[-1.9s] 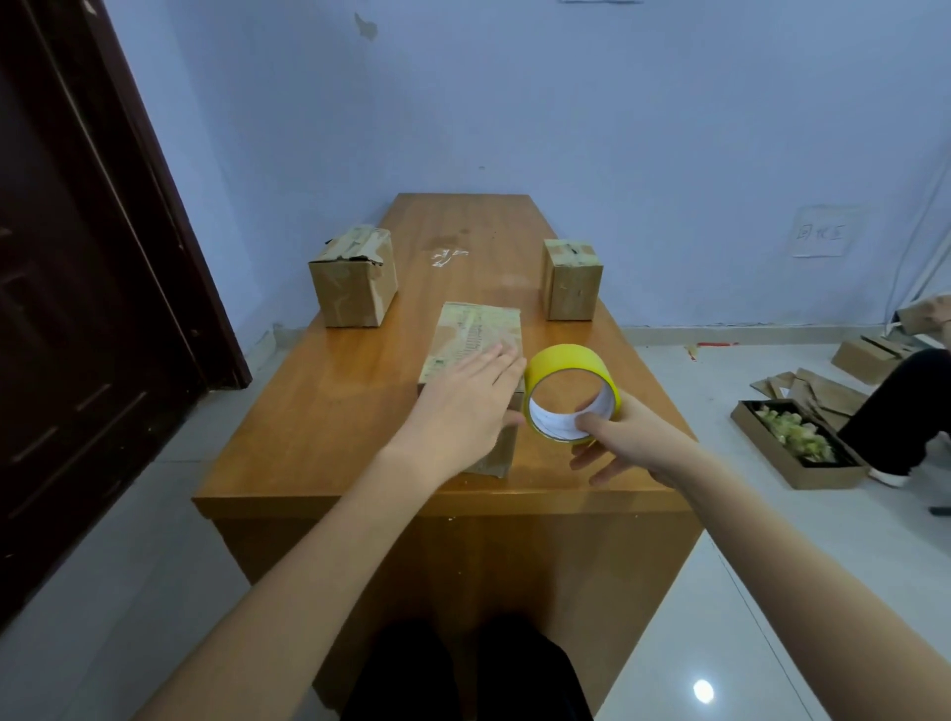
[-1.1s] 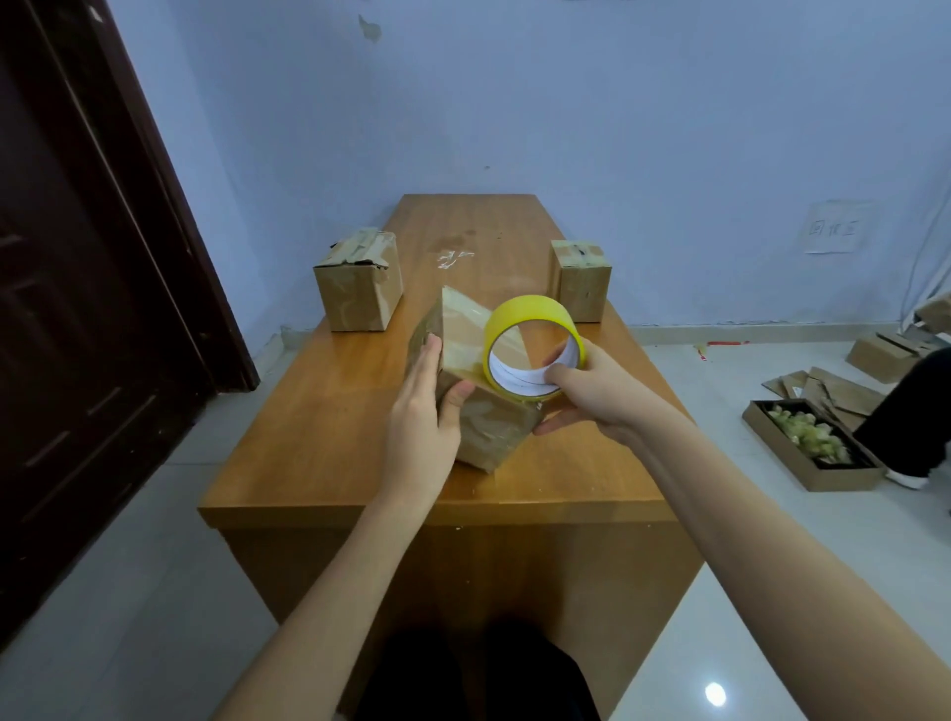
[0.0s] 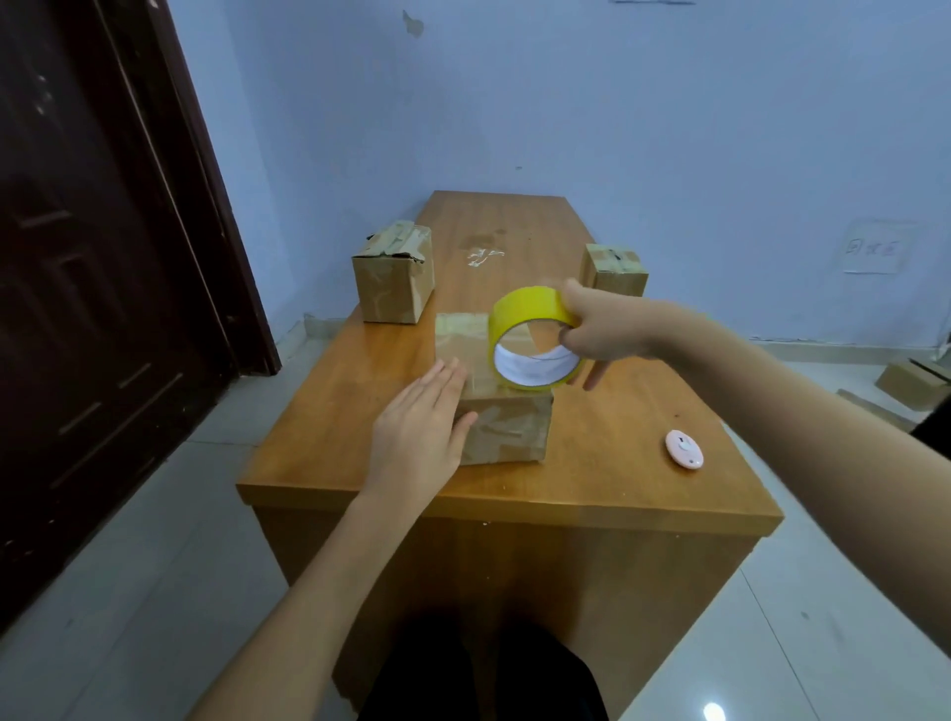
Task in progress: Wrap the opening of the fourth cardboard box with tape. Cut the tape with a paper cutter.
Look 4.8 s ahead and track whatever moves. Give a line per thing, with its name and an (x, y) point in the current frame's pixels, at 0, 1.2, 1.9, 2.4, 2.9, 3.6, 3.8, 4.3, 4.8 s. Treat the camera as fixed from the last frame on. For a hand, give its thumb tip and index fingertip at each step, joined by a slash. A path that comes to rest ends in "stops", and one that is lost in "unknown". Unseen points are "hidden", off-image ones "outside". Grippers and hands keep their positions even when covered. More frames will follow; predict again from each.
yellow tape roll: (536, 339) (603, 432) (585, 435) (594, 432) (604, 429) stops
small pink oval paper cutter: (684, 449) (684, 449) (684, 449) (684, 449) (685, 449) (668, 397) (646, 379) (586, 387) (575, 390)
left hand: (472, 418)/(461, 373) (495, 408)/(482, 363) (573, 436)/(569, 343) (561, 430)/(570, 347) (562, 422)/(573, 390) (575, 401)/(577, 395) (568, 408)/(564, 364) (558, 409)/(558, 363) (557, 409)/(557, 361)
right hand: (566, 331)/(551, 315) (635, 413)/(617, 379) (590, 417)/(576, 350) (553, 425)/(563, 359) (692, 414)/(709, 434) (660, 391)/(662, 402) (635, 373)/(636, 386) (589, 367)/(589, 402) (580, 370)/(570, 376)

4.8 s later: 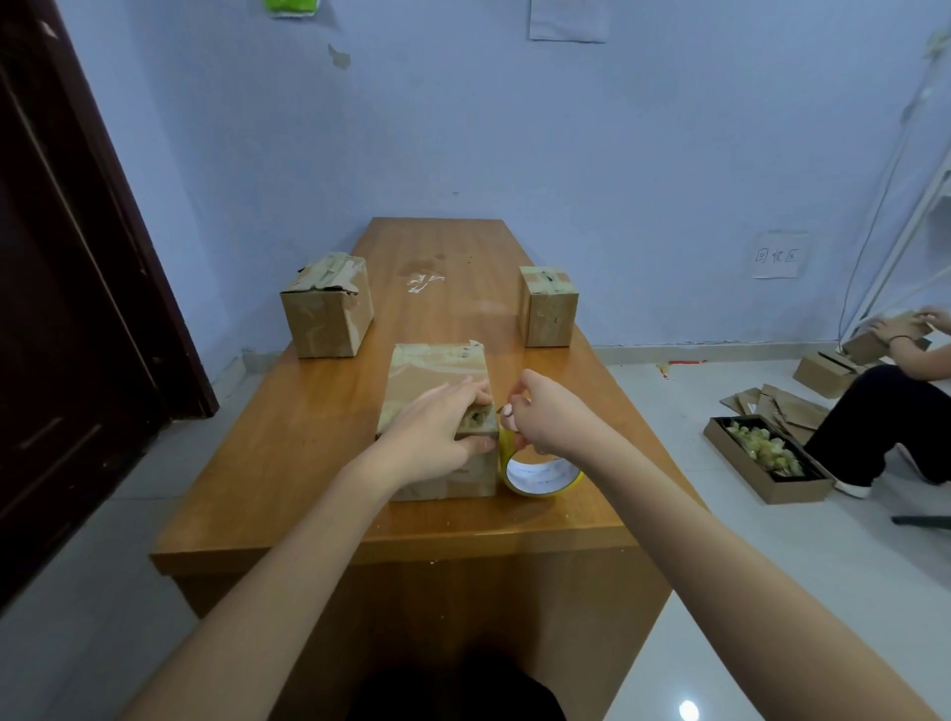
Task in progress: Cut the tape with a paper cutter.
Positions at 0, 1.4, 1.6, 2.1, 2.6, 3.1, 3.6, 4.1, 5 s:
yellow tape roll: (539, 455) (539, 455) (539, 455) (539, 455) (539, 455) (542, 456) (552, 467) (548, 481) (599, 459)
small pink oval paper cutter: (510, 416) (540, 448) (570, 423) (625, 441) (620, 458) (623, 460) stops
right hand: (514, 395)/(506, 402) (526, 418)/(528, 438) (559, 400)/(559, 409) (627, 424)/(626, 429) (625, 439)/(629, 454) (504, 412)/(525, 433) (510, 418)/(509, 424) (516, 424)/(521, 425) (533, 450)/(538, 429)

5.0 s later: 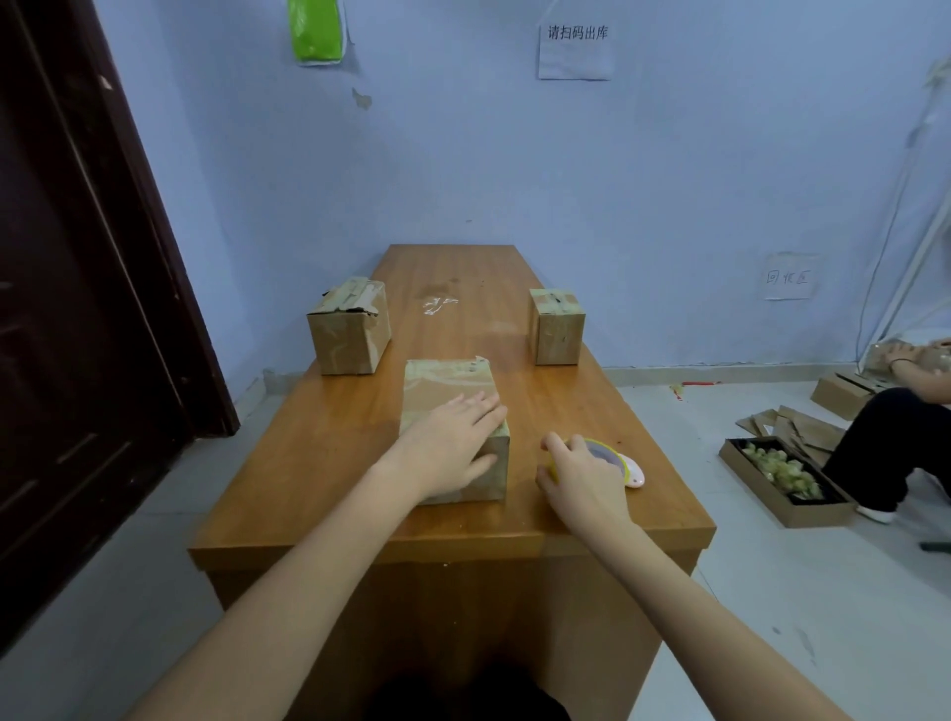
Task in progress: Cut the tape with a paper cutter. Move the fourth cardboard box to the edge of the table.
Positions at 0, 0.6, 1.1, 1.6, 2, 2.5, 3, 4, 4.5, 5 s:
taped cardboard box: (455, 428) (448, 434) (445, 422) (477, 433) (468, 412) (457, 359) (449, 318) stops
cardboard box with torn flaps: (351, 326) (351, 326) (351, 326) (351, 326) (351, 326) (351, 326) (351, 326) (349, 323) (342, 318) (411, 363)
left hand: (499, 447)/(509, 392) (409, 418)/(393, 432) (456, 386)/(420, 374) (465, 408)/(419, 378) (458, 371)/(437, 381) (444, 340)/(430, 345) (438, 301)/(428, 309) (321, 298)/(298, 309) (328, 292)/(314, 307) (406, 336)/(387, 338)
right hand: (540, 459)/(545, 440) (481, 412)/(488, 374) (466, 403)/(472, 414) (495, 409)/(507, 415) (481, 371)/(504, 372) (473, 338)/(483, 337) (461, 299)/(472, 298) (355, 304)/(373, 312) (357, 293)/(376, 305) (434, 331)/(448, 340)

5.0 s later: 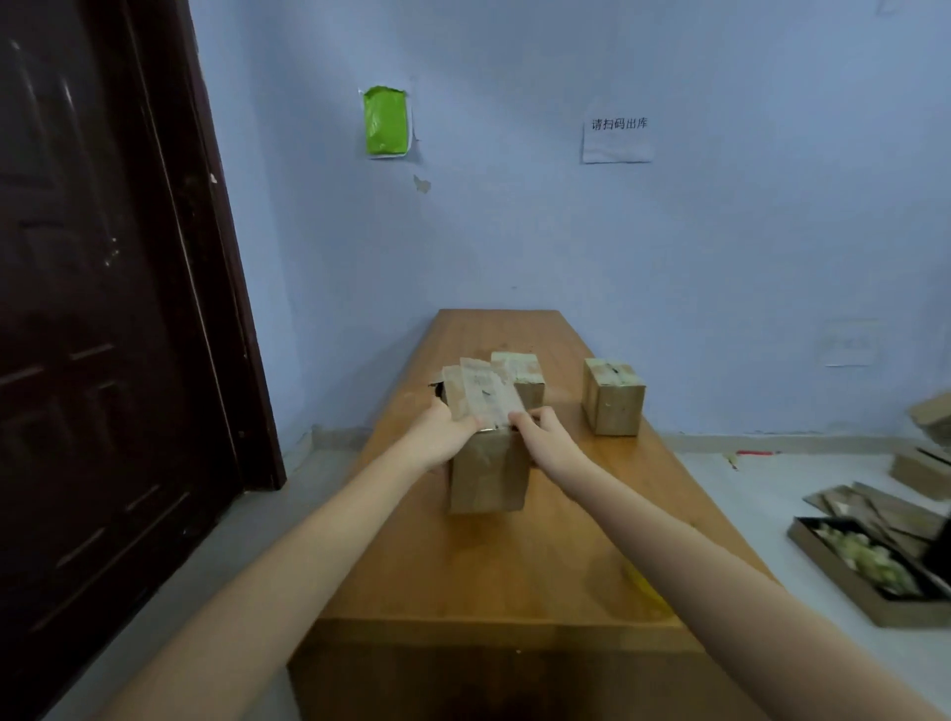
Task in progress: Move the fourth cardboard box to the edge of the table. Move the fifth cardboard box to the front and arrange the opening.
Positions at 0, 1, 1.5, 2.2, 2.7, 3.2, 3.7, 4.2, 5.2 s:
cardboard box with torn flaps: (486, 437) (544, 517) (546, 522) (549, 525) (548, 528) (548, 529) (545, 526) (549, 524) (537, 531)
left hand: (485, 412)/(463, 411) (522, 405)/(511, 415) (533, 417)/(528, 421) (531, 423)/(534, 429) (527, 413)/(534, 419) (529, 417)/(528, 430) (528, 415)/(510, 415) (548, 488)/(533, 465) (466, 514)/(474, 491)
right hand: (509, 407)/(519, 415) (545, 413)/(545, 414) (533, 415)/(535, 422) (537, 425)/(539, 435) (535, 424)/(539, 432) (544, 428)/(555, 452) (565, 422)/(568, 434) (592, 471)/(577, 489) (506, 523)/(499, 497)

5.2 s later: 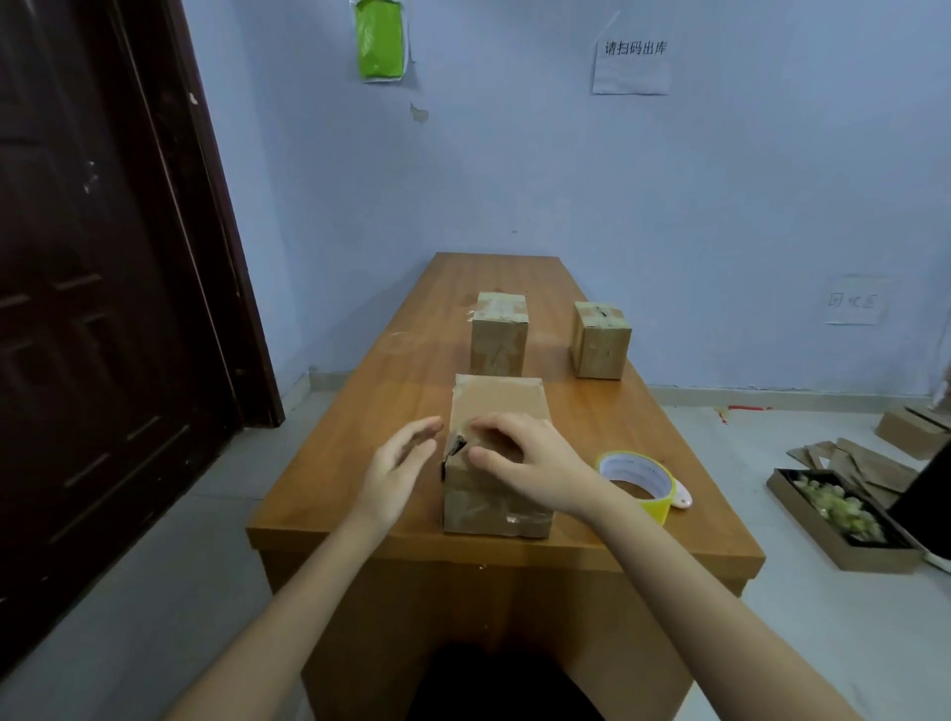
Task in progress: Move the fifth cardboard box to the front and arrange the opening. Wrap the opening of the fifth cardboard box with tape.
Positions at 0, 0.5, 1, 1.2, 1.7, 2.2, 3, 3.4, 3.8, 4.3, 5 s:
yellow tape roll: (633, 489) (633, 489) (633, 489) (633, 489) (629, 491) (634, 422) (563, 378) (506, 398) (542, 413) (538, 416) (527, 418)
left hand: (433, 439)/(443, 418) (447, 460)/(457, 438) (455, 464)/(463, 448) (451, 470)/(461, 446) (462, 462)/(464, 440) (494, 416)/(483, 382) (500, 349)/(502, 363) (447, 390)/(448, 416) (426, 405)/(430, 432) (435, 434)/(442, 452) (441, 443)/(454, 463)
right hand: (468, 447)/(466, 424) (476, 477)/(469, 460) (476, 476)/(468, 458) (484, 469)/(476, 452) (599, 506)/(624, 438) (611, 466)/(628, 377) (560, 387)/(575, 351) (488, 370)/(519, 387) (504, 401)/(560, 379) (494, 413)/(555, 383) (481, 416)/(537, 372)

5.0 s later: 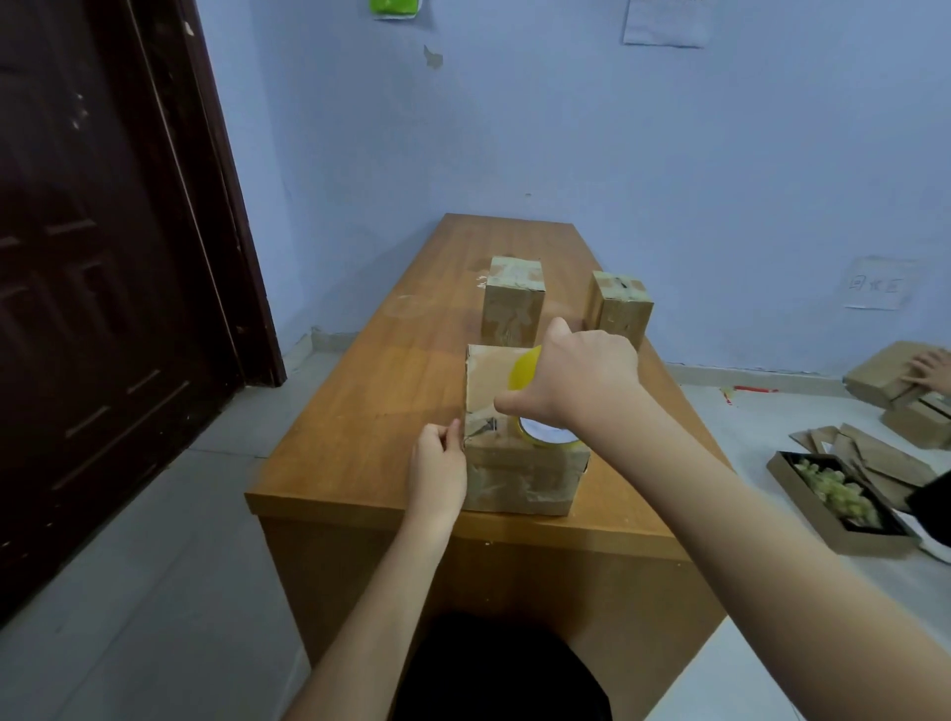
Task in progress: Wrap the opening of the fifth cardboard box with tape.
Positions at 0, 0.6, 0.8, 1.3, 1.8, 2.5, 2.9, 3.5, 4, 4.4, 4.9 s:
yellow tape roll: (550, 394) (557, 394) (557, 392) (560, 386) (593, 392) (624, 390) (633, 406) (629, 405) (629, 400) (623, 394) (659, 422)
left hand: (452, 414)/(464, 437) (448, 413)/(446, 392) (532, 447)/(489, 390) (523, 447)/(488, 410) (520, 453)/(484, 418) (507, 465)/(477, 425) (511, 459)/(483, 417) (545, 464)/(535, 417) (547, 462)/(549, 417) stops
right hand: (498, 389)/(560, 345) (501, 389)/(564, 345) (492, 392)/(565, 337) (571, 403)/(587, 397) (619, 385)/(620, 377) (649, 379)/(647, 393) (662, 400)/(654, 402) (655, 394)/(654, 398) (609, 413)/(608, 417) (618, 404)/(615, 409) (664, 417)/(667, 411)

